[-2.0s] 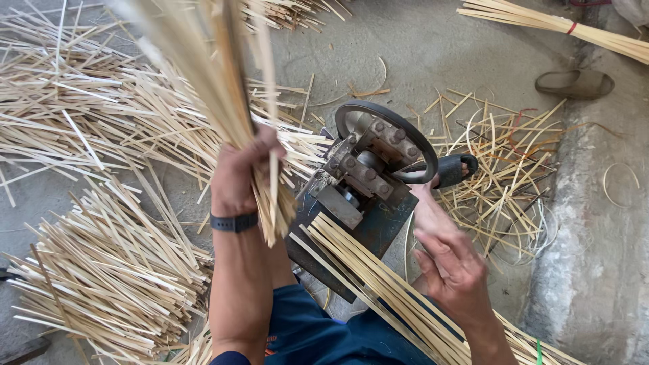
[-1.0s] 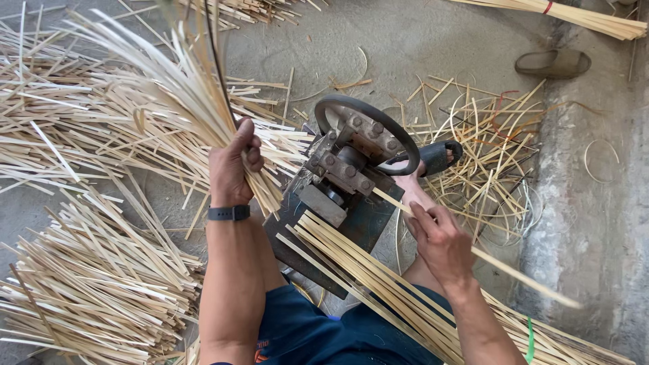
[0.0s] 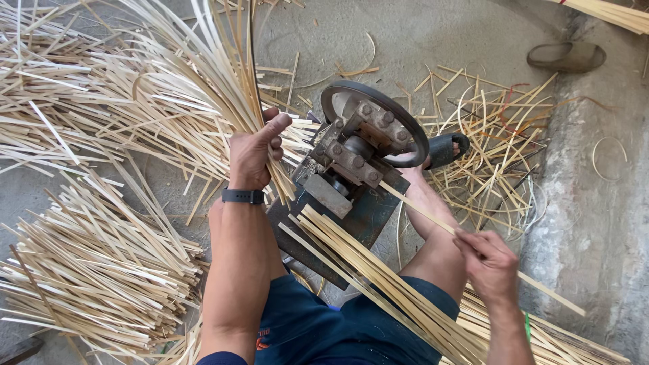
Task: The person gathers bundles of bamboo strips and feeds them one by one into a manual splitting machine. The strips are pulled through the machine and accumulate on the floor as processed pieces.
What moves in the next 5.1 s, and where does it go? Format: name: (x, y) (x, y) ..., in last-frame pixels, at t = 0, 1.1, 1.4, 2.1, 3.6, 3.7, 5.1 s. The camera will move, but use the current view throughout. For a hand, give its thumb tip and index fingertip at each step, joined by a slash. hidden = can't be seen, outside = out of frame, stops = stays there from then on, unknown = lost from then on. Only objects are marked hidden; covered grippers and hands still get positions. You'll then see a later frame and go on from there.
bundle of thin split bamboo strips: (228, 86) (384, 105) (320, 92) (236, 87) (247, 82) (250, 84) (238, 72)
long flat bamboo strip: (482, 248) (480, 121) (584, 196) (441, 231) (397, 207) (389, 203) (308, 133)
left hand: (284, 118)/(276, 112) (397, 213)/(400, 191) (354, 173)/(360, 166) (292, 118)/(283, 115) (300, 119)/(294, 122) (296, 120)/(298, 125) (290, 108)/(287, 112)
right hand: (456, 242)/(458, 231) (418, 198)/(421, 172) (529, 224)/(518, 229) (448, 241)/(452, 235) (413, 228)/(420, 214) (415, 235)/(422, 221) (422, 231)/(424, 224)

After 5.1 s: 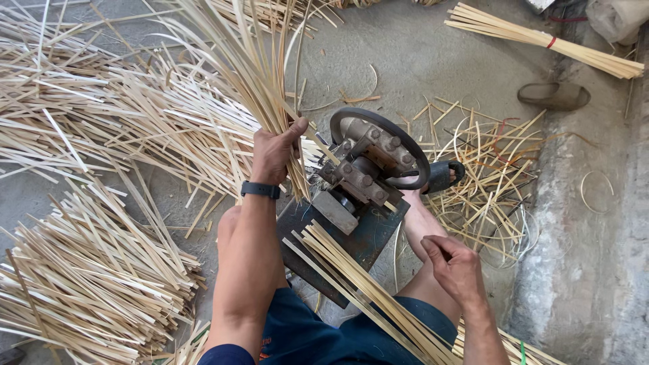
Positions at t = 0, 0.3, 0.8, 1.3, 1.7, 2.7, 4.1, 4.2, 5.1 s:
bundle of thin split bamboo strips: (259, 86) (211, 67) (304, 91) (239, 78) (274, 85) (298, 99) (239, 95) (237, 95) (221, 97)
long flat bamboo strip: (319, 145) (281, 115) (378, 94) (497, 277) (415, 222) (399, 75) (303, 150) hidden hidden
left hand: (304, 122)/(301, 125) (270, 99)/(270, 99) (350, 180)/(347, 174) (281, 110)/(281, 116) (311, 127)/(308, 126) (302, 203)/(313, 194) (281, 131)/(278, 139) (274, 121)/(277, 133) (267, 116)/(264, 114)
right hand: (424, 244)/(425, 238) (421, 237)/(421, 228) (360, 144)/(361, 138) (493, 271)/(493, 270) (442, 241)/(443, 239) (311, 193)/(305, 180) (408, 264)/(414, 254) (388, 290)/(389, 285) (474, 269)/(475, 266)

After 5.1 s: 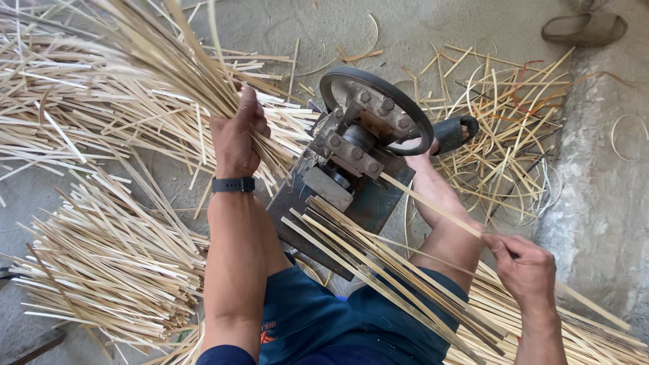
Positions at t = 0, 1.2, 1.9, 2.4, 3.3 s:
bundle of thin split bamboo strips: (198, 73) (383, 99) (111, 78) (232, 66) (232, 63)
long flat bamboo strip: (502, 249) (509, 119) (529, 249) (319, 124) (395, 179)
left hand: (249, 89)/(248, 87) (368, 211)/(379, 199) (182, 83)/(192, 89) (291, 102)/(285, 97) (290, 101)/(287, 99)
right hand: (484, 238)/(486, 235) (396, 205)/(402, 191) (446, 222)/(450, 209) (417, 236)/(423, 223) (421, 195)/(421, 189)

